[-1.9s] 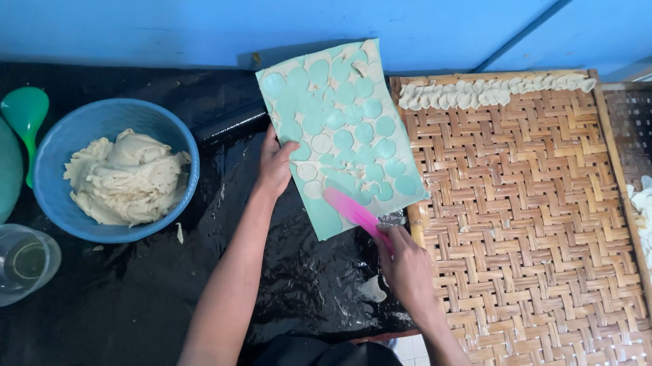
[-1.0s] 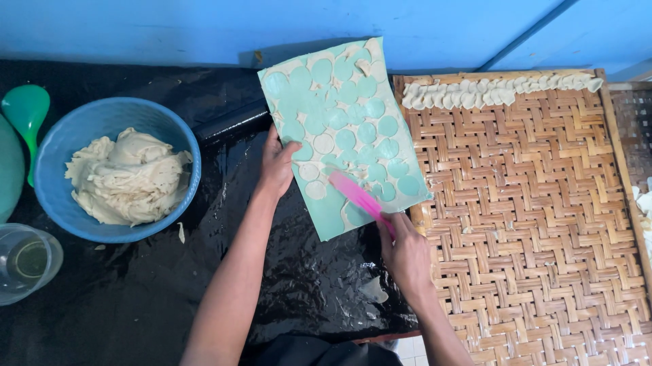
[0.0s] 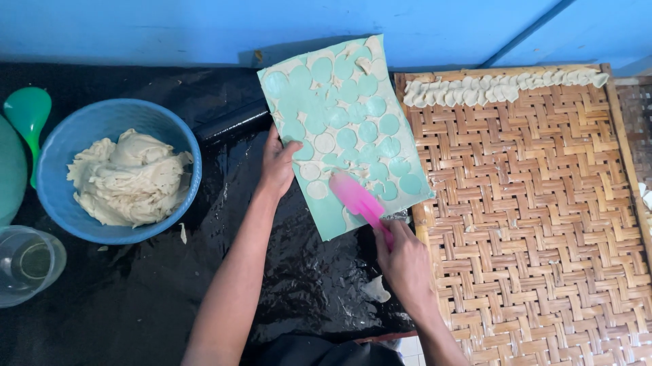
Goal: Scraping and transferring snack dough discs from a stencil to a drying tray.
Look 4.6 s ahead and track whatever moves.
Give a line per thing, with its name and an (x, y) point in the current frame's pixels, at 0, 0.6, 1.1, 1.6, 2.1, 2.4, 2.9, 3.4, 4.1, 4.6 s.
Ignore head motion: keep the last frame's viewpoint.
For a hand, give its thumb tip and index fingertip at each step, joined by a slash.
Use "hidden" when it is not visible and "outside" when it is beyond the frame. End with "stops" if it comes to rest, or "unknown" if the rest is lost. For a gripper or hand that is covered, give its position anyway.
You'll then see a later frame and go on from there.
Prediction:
pink plastic spatula: (362, 203) (354, 211) (499, 151) (547, 122) (554, 125) (545, 126) (365, 192) (362, 161) (329, 188) (366, 169)
cream dough disc: (318, 189) (313, 194) (498, 119) (552, 92) (553, 91) (553, 91) hidden hidden hidden hidden
left hand: (302, 146)/(295, 116) (303, 145)/(296, 115) (303, 154)/(295, 122) (306, 154)/(300, 121) (307, 152)/(299, 121) (306, 153)/(298, 120) (302, 149)/(294, 117) (301, 144)/(296, 115) (286, 133)/(291, 111) (285, 133)/(292, 111)
right hand: (378, 231)/(384, 225) (373, 236)/(375, 231) (497, 180)/(493, 183) (539, 143)/(540, 146) (547, 144)/(555, 146) (542, 154)/(550, 153) (378, 219)/(383, 210) (355, 191)/(368, 190) (346, 212)/(349, 196) (369, 201)/(376, 190)

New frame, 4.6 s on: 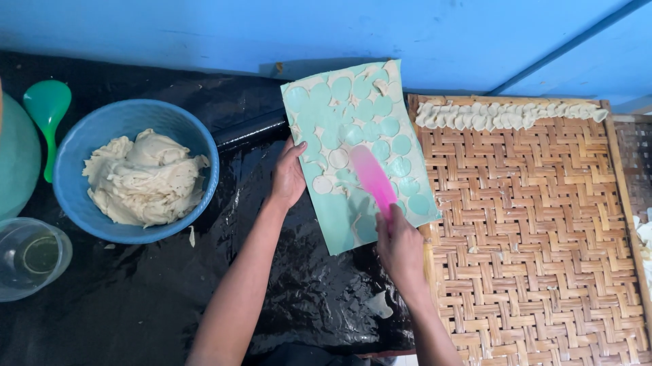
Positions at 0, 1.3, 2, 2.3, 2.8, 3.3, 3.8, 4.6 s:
pink plastic spatula: (377, 184) (387, 211) (371, 213) (367, 208) (373, 211) (367, 210) (362, 211) (371, 216)
right hand: (378, 216)/(386, 205) (403, 235)/(409, 226) (383, 235)/(387, 230) (379, 232)/(382, 229) (382, 233)/(387, 229) (377, 233)/(380, 232) (375, 236)/(364, 238) (383, 242)/(386, 235)

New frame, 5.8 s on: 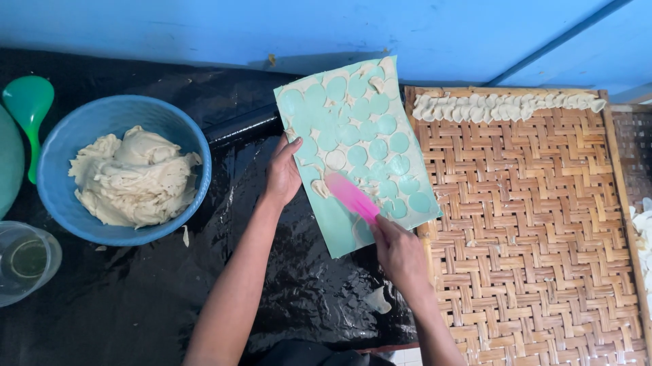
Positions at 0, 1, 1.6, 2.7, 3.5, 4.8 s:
pink plastic spatula: (360, 202) (355, 211) (390, 222) (448, 150) (414, 173) (377, 177)
cream dough disc: (321, 188) (316, 192) (362, 197) (429, 121) stops
right hand: (375, 225)/(378, 215) (371, 231)/(370, 229) (406, 248)/(388, 249) (453, 167)/(450, 171) (424, 195)/(426, 197) (387, 199)/(394, 194)

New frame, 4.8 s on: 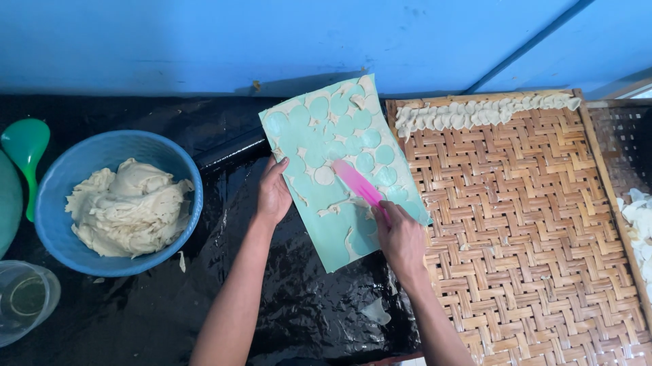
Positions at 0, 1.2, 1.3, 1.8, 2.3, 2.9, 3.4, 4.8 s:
mint green stencil sheet: (342, 170) (342, 170) (343, 171) (346, 172) (349, 175) (346, 174) (345, 174) (325, 224)
pink plastic spatula: (364, 188) (360, 194) (359, 195) (407, 182) (438, 159) (446, 163) (443, 184) (390, 200)
cream dough disc: (324, 176) (324, 175) (327, 175) (388, 156) (428, 133) (420, 134) stops
left hand: (283, 160)/(291, 140) (283, 160)/(290, 141) (283, 161)/(289, 141) (285, 163)/(293, 143) (287, 162)/(294, 143) (285, 162)/(292, 143) (274, 156)/(292, 146) (253, 195)/(269, 187)
right hand: (375, 209)/(381, 203) (371, 215)/(376, 214) (370, 216)/(376, 215) (414, 209)/(407, 212) (442, 178)/(442, 182) (451, 188)/(459, 178) (445, 210)/(452, 204) (398, 233)/(399, 220)

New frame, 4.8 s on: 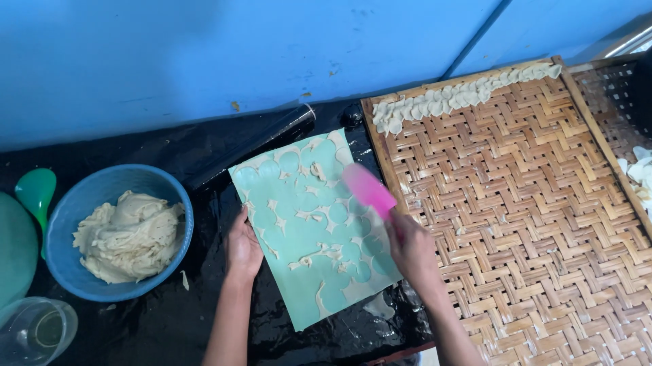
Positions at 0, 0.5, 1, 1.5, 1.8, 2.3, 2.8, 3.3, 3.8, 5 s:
mint green stencil sheet: (316, 227) (317, 227) (317, 227) (318, 228) (318, 228) (320, 227) (313, 223) (293, 210) stops
pink plastic spatula: (375, 194) (376, 183) (371, 181) (388, 172) (424, 151) (433, 149) (423, 160) (391, 219) (385, 210) (323, 273)
left hand: (243, 208)/(259, 198) (242, 209)/(255, 198) (243, 210)/(256, 198) (243, 210)/(255, 199) (244, 209)/(257, 199) (245, 208)/(258, 198) (240, 199)/(254, 193) (229, 209)/(215, 195) (248, 283)/(243, 285) (282, 241)/(295, 248)
right hand: (387, 226)/(387, 213) (381, 206)/(383, 203) (379, 204)/(383, 199) (397, 201)/(394, 192) (428, 175)/(431, 169) (437, 168)/(443, 164) (431, 189)/(437, 177) (407, 248)/(408, 235) (400, 237)/(401, 222) (342, 304)/(341, 291)

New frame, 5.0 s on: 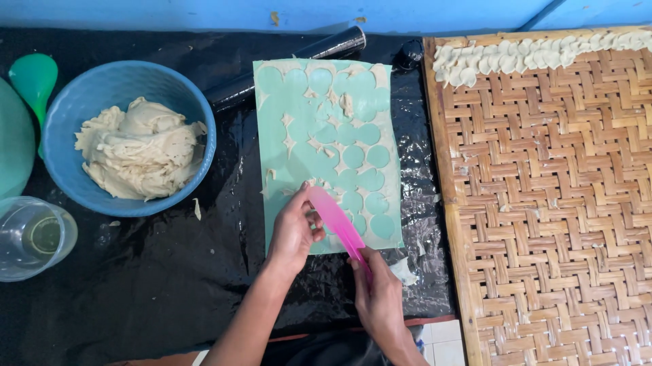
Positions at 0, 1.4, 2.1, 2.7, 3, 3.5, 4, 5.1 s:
pink plastic spatula: (342, 228) (432, 226) (378, 249) (381, 206) (409, 209) (374, 191) (435, 247) (419, 214)
left hand: (306, 187)/(318, 197) (270, 239)/(278, 249) (286, 229)/(277, 231) (273, 227)/(290, 243) (277, 228)/(294, 238) (278, 231)/(292, 232) (292, 247)/(271, 221) (285, 242)/(279, 216)
right hand: (357, 262)/(358, 250) (444, 262)/(449, 248) (388, 288)/(393, 270) (398, 254)/(395, 228) (416, 254)/(421, 232) (396, 240)/(396, 213) (459, 286)/(460, 264) (436, 244)/(440, 242)

